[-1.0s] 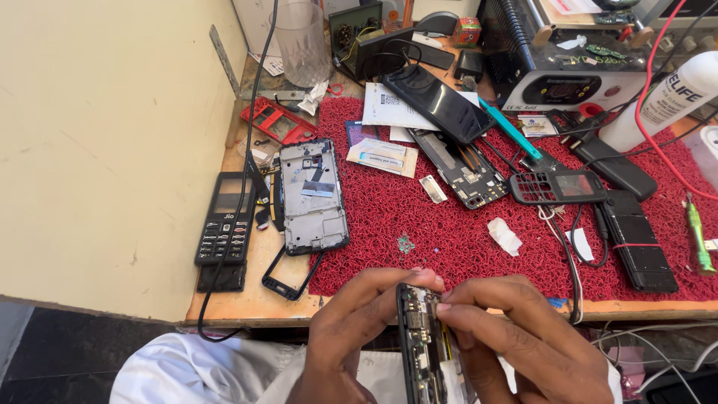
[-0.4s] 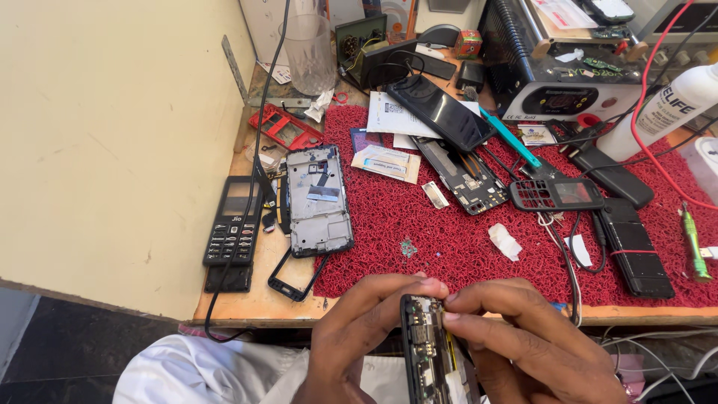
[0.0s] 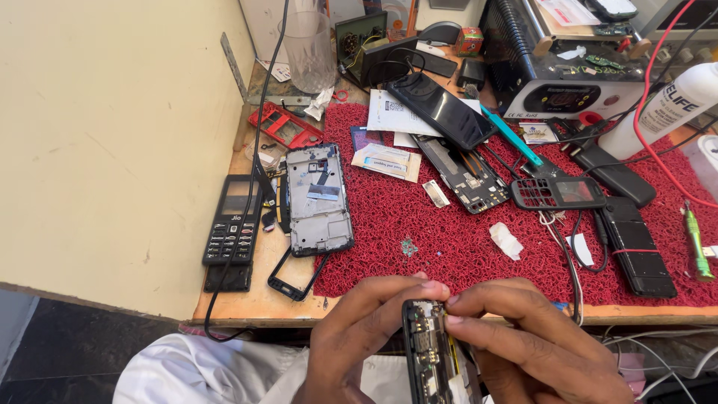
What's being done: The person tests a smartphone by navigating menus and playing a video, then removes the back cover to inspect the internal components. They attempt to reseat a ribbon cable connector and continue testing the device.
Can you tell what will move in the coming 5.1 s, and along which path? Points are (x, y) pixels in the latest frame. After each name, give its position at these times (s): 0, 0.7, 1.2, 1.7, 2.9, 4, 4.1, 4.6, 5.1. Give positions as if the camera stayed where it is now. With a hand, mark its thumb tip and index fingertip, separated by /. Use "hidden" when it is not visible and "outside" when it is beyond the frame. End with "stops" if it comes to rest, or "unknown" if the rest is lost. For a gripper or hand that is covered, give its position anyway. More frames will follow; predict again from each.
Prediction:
black smartphone with exposed internals: (441, 357) (455, 355) (570, 330) (550, 271) (424, 345) (441, 357) (442, 357) (438, 351) (436, 347)
left hand: (419, 394)/(430, 285) outside/(443, 285) (570, 394)/(517, 251) (564, 341)/(485, 207) outside/(407, 276) outside/(443, 285) outside/(442, 288) outside/(441, 286) outside/(440, 280)
right hand: (461, 346)/(454, 316) (472, 341)/(467, 315) (565, 293)/(559, 264) (604, 277)/(541, 234) (465, 332)/(472, 315) (456, 332)/(462, 310) (459, 334)/(461, 309) (462, 331)/(460, 311) (458, 321)/(459, 304)

